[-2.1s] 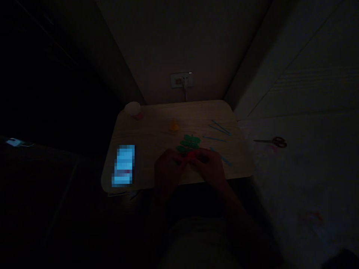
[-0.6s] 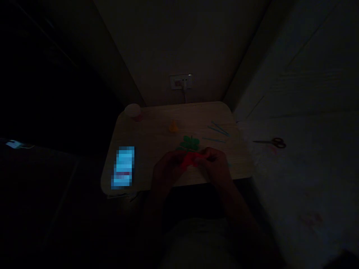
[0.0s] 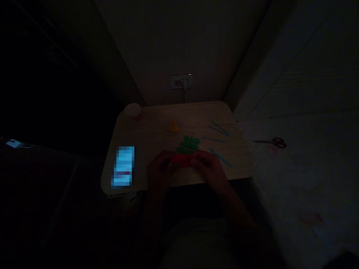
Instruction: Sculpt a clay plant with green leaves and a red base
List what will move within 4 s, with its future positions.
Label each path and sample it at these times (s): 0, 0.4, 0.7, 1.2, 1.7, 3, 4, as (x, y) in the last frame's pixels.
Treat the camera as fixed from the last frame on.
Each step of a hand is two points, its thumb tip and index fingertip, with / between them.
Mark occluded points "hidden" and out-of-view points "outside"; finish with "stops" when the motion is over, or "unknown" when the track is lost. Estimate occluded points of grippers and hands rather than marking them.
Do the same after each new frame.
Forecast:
red clay lump: (182, 160) (184, 161) (189, 160) (193, 160) (184, 161) (189, 162) (188, 159)
left hand: (183, 160)/(179, 159) (185, 162)/(178, 171) (189, 164)/(186, 168) (194, 167)/(194, 153) (185, 160)/(183, 162) (189, 169)/(191, 155) (184, 164)/(182, 169)
right hand: (188, 160)/(187, 161) (180, 166)/(182, 162) (182, 165)/(184, 161) (191, 156)/(196, 162) (200, 149)/(185, 155) (186, 163)/(189, 167) (188, 160)/(185, 160)

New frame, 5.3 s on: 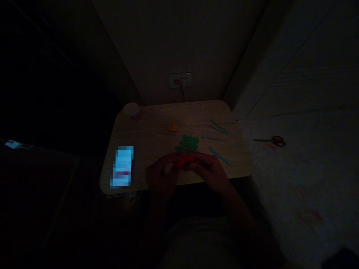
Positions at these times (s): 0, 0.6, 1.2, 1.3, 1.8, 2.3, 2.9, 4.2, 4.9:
red clay lump: (184, 161) (189, 166) (196, 163) (196, 164) (186, 167) (190, 169) (189, 165) (189, 164) (177, 162)
left hand: (181, 161)/(181, 158) (190, 168)/(194, 155) (195, 171)/(199, 152) (196, 172)/(197, 151) (193, 170)/(192, 165) (196, 168)/(193, 166) (194, 173)/(196, 155) (195, 170)/(195, 154) (178, 160)/(181, 156)
right hand: (187, 164)/(183, 160) (197, 165)/(187, 159) (192, 165)/(195, 171) (190, 168)/(194, 173) (194, 171)/(187, 165) (186, 170)/(181, 167) (185, 172)/(186, 175) (186, 163)/(186, 165) (193, 158)/(178, 165)

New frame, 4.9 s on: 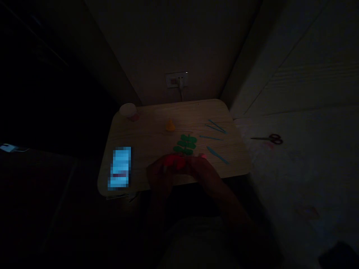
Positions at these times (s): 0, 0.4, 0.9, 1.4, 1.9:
red clay lump: (175, 162) (187, 161) (189, 165) (187, 169) (185, 166)
left hand: (176, 160)/(179, 156) (185, 163)/(194, 154) (194, 175)/(194, 154) (196, 177)/(194, 165) (190, 171)/(186, 171)
right hand: (190, 158)/(176, 165) (180, 163)/(182, 167) (184, 164)/(185, 169) (185, 170)/(181, 164) (177, 177)/(176, 173)

